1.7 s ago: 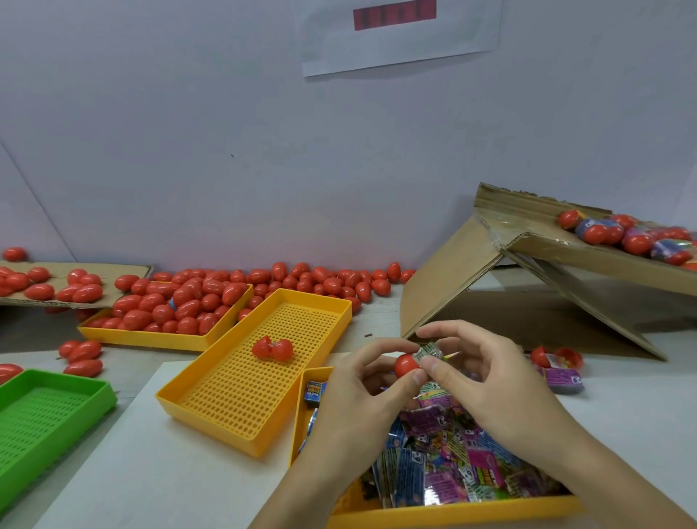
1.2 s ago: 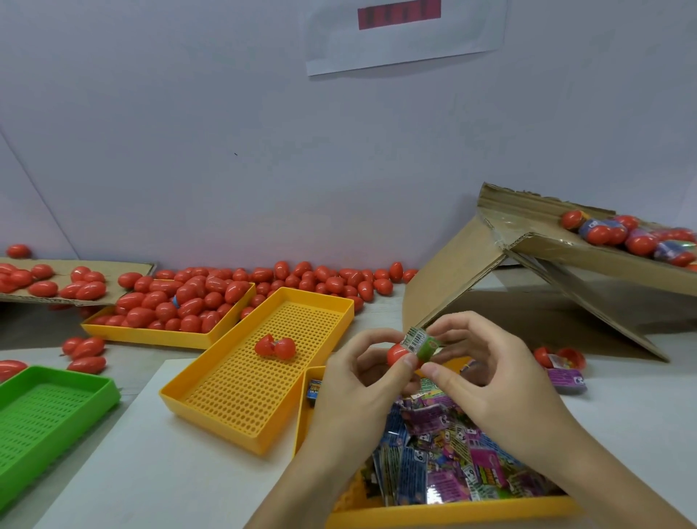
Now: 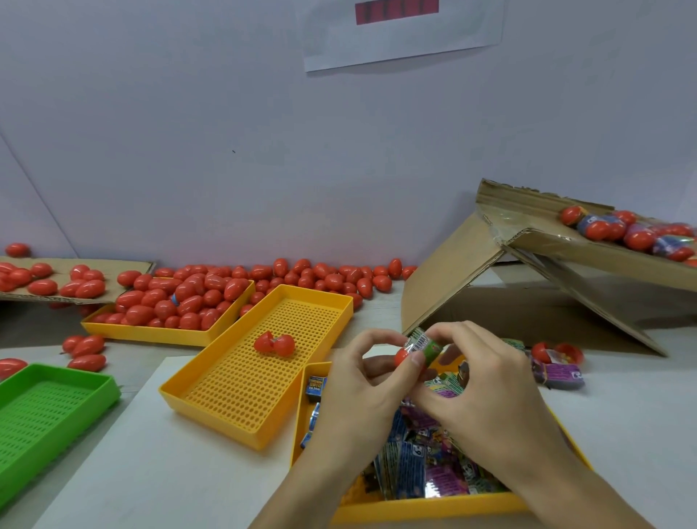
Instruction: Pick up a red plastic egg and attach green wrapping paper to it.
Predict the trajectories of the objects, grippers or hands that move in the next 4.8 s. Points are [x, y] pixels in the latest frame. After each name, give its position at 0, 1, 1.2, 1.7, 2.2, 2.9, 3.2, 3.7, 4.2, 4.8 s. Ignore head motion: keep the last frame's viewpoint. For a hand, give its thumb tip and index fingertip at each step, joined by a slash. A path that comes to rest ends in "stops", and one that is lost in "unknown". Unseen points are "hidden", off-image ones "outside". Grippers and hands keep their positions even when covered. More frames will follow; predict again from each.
green wrapper sleeve: [423, 346] [418, 347] [420, 345] [409, 348] [408, 349] [401, 356] [405, 354] [417, 356] [416, 364] [416, 353]
left hand: [423, 356]/[415, 342] [415, 349]/[414, 344] [416, 351]/[411, 342] [426, 353]/[427, 363] [417, 349]/[429, 343] [425, 352]/[432, 373] [427, 354]/[436, 377] [404, 340]/[426, 338] [409, 343]/[431, 348] [393, 334]/[428, 362]
right hand: [402, 382]/[414, 342] [404, 379]/[408, 338] [407, 378]/[411, 339] [409, 387]/[401, 342] [404, 384]/[400, 337] [407, 388]/[396, 337] [412, 379]/[400, 330] [403, 379]/[403, 328] [399, 390]/[396, 334] [404, 386]/[403, 327]

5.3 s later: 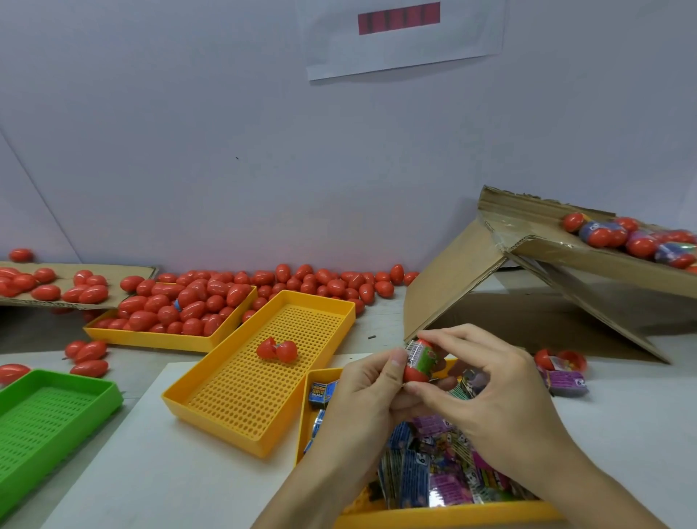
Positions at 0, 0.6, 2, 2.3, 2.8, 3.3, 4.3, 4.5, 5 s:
red plastic egg: [419, 362] [425, 353] [413, 364] [406, 362] [501, 202] [578, 226] stops
green wrapper sleeve: [420, 358] [426, 351] [415, 360] [408, 361] [499, 286] [579, 220] stops
red plastic egg: [383, 289] [383, 289] [383, 289] [383, 289] hidden hidden [391, 305] [374, 333] [391, 359]
left hand: [400, 347]/[431, 352] [406, 357]/[423, 352] [409, 339]/[447, 365] [408, 349]/[432, 358] [515, 170]/[487, 208] [381, 284]/[392, 271] [397, 287]/[389, 288] [368, 314]/[378, 314] [380, 342]/[392, 335]
right hand: [412, 391]/[407, 331] [418, 382]/[418, 318] [404, 395]/[400, 334] [407, 391]/[401, 329] [433, 347]/[424, 316] [440, 368]/[414, 366] [388, 422]/[393, 394] [407, 403]/[400, 398] [435, 355]/[436, 356]

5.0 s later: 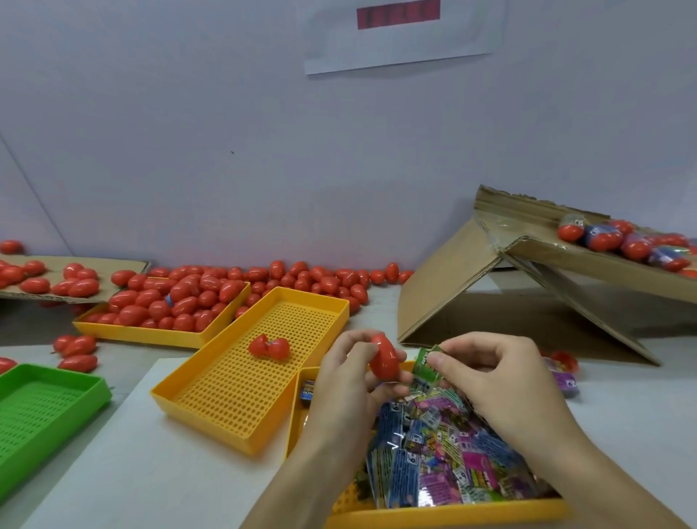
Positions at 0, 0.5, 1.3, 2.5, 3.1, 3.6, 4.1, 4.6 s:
red plastic egg: [383, 358] [374, 371] [391, 387] [372, 367] [373, 366] [374, 369] stops
green wrapper sleeve: [428, 364] [432, 365] [448, 341] [414, 351] [440, 356] [434, 361] [432, 353] [433, 350]
left hand: [373, 341]/[385, 334] [378, 344]/[392, 349] [438, 389]/[426, 385] [434, 361]/[410, 369] [432, 357]/[423, 356] [430, 360]/[425, 360] stops
right hand: [427, 355]/[428, 356] [430, 360]/[429, 360] [452, 332]/[449, 334] [427, 347]/[415, 342] [432, 357]/[424, 326] [424, 365]/[422, 326] [435, 348]/[442, 371] [450, 347]/[425, 348]

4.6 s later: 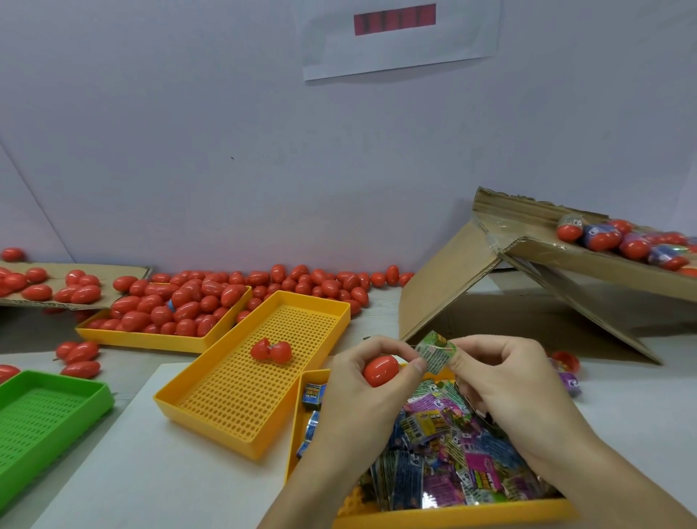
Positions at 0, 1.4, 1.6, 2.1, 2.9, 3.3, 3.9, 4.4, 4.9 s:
red plastic egg: [381, 370] [403, 356] [410, 360] [413, 357] [416, 358] [416, 361] [410, 357] [418, 363] [422, 364]
green wrapper sleeve: [435, 351] [432, 344] [430, 344] [432, 343] [430, 338] [426, 344] [424, 346] [429, 344] [429, 344]
left hand: [432, 361]/[425, 363] [417, 359]/[416, 342] [427, 365]/[415, 348] [409, 342]/[418, 338] [409, 347]/[420, 356] [409, 345]/[419, 355] [414, 348]/[416, 347] [421, 351]/[426, 352] [424, 354]/[430, 354]
right hand: [451, 349]/[427, 349] [442, 335]/[433, 335] [438, 338]/[428, 337] [441, 339]/[431, 337] [448, 345]/[435, 329] [436, 355]/[439, 326] [429, 362]/[430, 343] [443, 349]/[425, 333] [444, 349]/[427, 329]

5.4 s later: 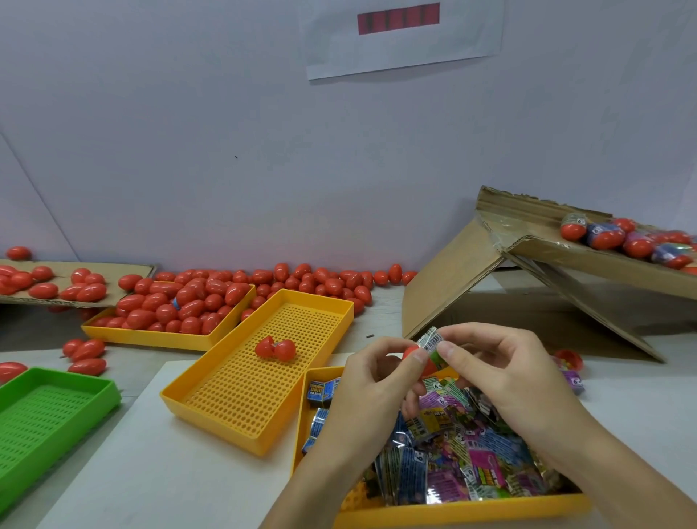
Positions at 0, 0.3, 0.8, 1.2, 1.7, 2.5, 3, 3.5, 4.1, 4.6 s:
green wrapper sleeve: [432, 344] [433, 345] [431, 345] [430, 345] [426, 343] [427, 348] [427, 352] [416, 352] [424, 357] [422, 360]
left hand: [427, 350]/[432, 350] [427, 350]/[428, 340] [425, 351]/[428, 342] [426, 349]/[428, 338] [420, 347]/[422, 342] [427, 348]/[424, 340] [426, 349]/[425, 349] [430, 349]/[441, 378] [424, 342]/[444, 373] [423, 343]/[443, 359]
right hand: [445, 349]/[428, 331] [437, 349]/[423, 335] [447, 354]/[431, 336] [434, 352]/[421, 337] [422, 369]/[418, 333] [418, 377]/[419, 333] [425, 375]/[413, 334] [424, 374]/[410, 331] [413, 390]/[403, 335] [408, 393]/[400, 342]

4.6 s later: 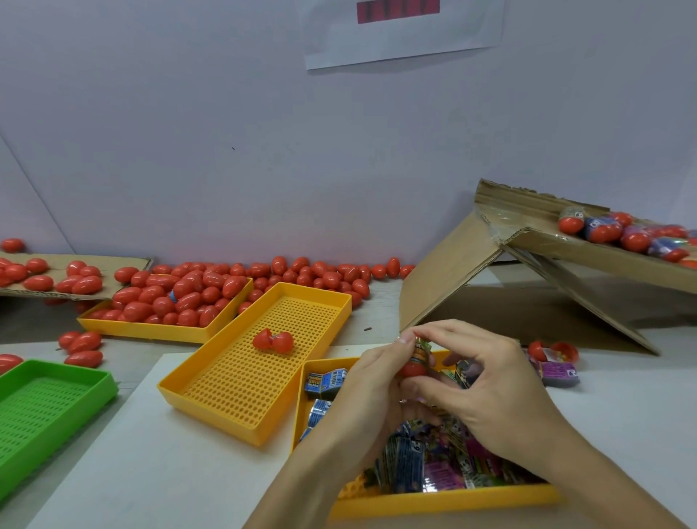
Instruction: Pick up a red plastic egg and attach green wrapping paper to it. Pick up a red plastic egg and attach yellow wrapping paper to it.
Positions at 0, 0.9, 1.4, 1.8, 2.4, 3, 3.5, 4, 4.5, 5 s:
red plastic egg: [415, 358] [425, 340] [423, 338] [422, 338] [390, 321] [586, 222] hidden hidden hidden hidden
green wrapper sleeve: [419, 351] [425, 336] [423, 336] [422, 335] [392, 317] [586, 217] hidden hidden hidden hidden
red plastic egg: hidden hidden hidden hidden hidden hidden hidden hidden [360, 349] [376, 351]
yellow wrapper sleeve: [424, 415] [424, 415] [424, 415] [424, 415] [424, 415] [424, 415] [424, 415] [424, 415] [424, 415] [412, 386]
left hand: [421, 334]/[440, 350] [408, 327]/[418, 335] [403, 330]/[438, 346] [407, 330]/[433, 340] [401, 318]/[396, 316] [419, 220]/[426, 232] [366, 285]/[361, 277] [362, 270]/[363, 265] [354, 332]/[377, 322] [368, 333]/[388, 326]
right hand: [405, 384]/[398, 334] [421, 361]/[414, 315] [414, 359]/[411, 304] [412, 360]/[408, 306] [425, 344]/[419, 299] [429, 347]/[416, 309] [418, 373]/[391, 372] [423, 367]/[400, 369] [414, 391]/[408, 388] [413, 386]/[405, 385]

